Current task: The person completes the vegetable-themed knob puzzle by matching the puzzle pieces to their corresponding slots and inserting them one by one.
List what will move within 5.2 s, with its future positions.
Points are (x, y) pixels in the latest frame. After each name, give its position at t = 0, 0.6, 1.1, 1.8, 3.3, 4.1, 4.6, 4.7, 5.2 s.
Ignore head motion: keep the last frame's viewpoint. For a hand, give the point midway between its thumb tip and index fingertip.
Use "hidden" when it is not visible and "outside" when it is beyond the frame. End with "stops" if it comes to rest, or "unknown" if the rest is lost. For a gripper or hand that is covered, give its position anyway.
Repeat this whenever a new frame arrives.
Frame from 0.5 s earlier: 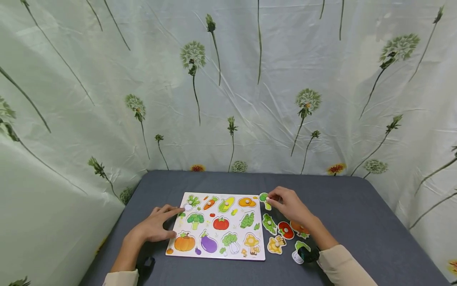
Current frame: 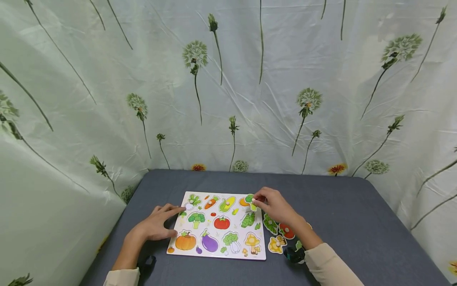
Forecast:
green broccoli puzzle piece: (252, 201) (235, 203) (221, 207) (204, 213) (195, 219) stops
right hand: (250, 203) (233, 205) (219, 209) (201, 215) (192, 220) (193, 220) (201, 217) (202, 217) (217, 212)

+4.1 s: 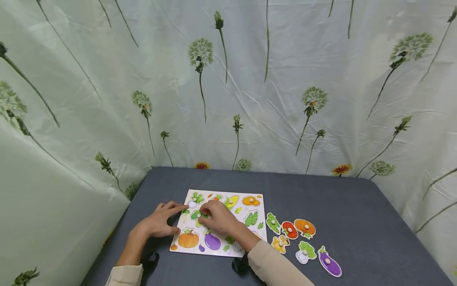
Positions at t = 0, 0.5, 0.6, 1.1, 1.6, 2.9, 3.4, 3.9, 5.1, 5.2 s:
red tomato puzzle piece: (289, 230) (289, 230) (289, 230) (289, 230) hidden (291, 230) (290, 230) (292, 229) (283, 216) (281, 215)
right hand: (196, 219) (204, 216) (205, 215) (220, 211) (243, 212) (286, 230) (287, 232) (289, 231) (280, 218) (279, 217)

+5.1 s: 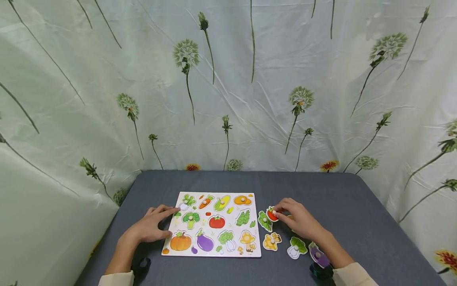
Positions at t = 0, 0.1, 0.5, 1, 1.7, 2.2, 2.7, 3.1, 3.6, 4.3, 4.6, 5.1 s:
red tomato puzzle piece: (273, 214) (271, 213) (263, 209) (249, 209) (230, 212) (221, 215) (217, 216) (217, 218) (216, 221) stops
right hand: (271, 216) (270, 215) (261, 212) (246, 212) (228, 214) (219, 218) (215, 219) (214, 220) (213, 223) (213, 223) (213, 224) (219, 221)

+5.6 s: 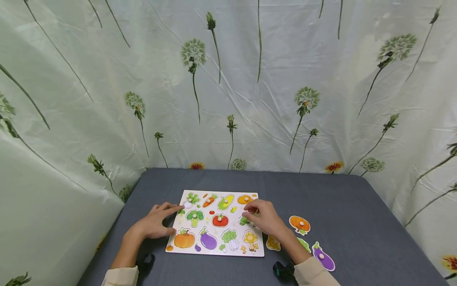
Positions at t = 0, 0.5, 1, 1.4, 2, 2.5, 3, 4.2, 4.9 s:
green pea pod puzzle piece: (268, 221) (268, 221) (269, 221) (269, 220) (272, 214) (273, 211) (268, 209) (248, 216) (247, 217)
right hand: (241, 215) (259, 216) (266, 223) (267, 222) (271, 216) (271, 214) (266, 212) (248, 217) (244, 218)

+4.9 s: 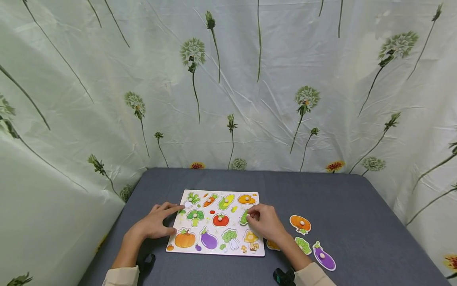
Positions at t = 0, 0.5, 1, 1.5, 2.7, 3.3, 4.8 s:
right hand: (245, 218) (244, 219) (244, 218) (244, 219) (285, 215) (295, 225) (297, 220)

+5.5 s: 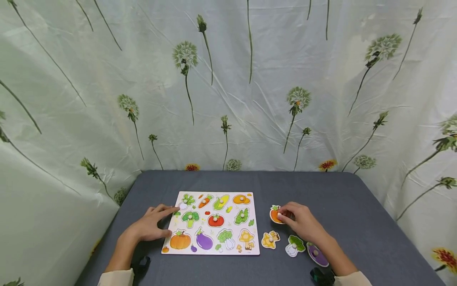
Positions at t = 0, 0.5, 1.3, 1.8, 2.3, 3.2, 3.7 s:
orange pumpkin puzzle piece: (278, 214) (266, 216) (240, 219) (221, 224) (211, 227) (185, 238) (180, 240)
right hand: (276, 219) (262, 219) (236, 223) (218, 227) (207, 231) (181, 241) (176, 243)

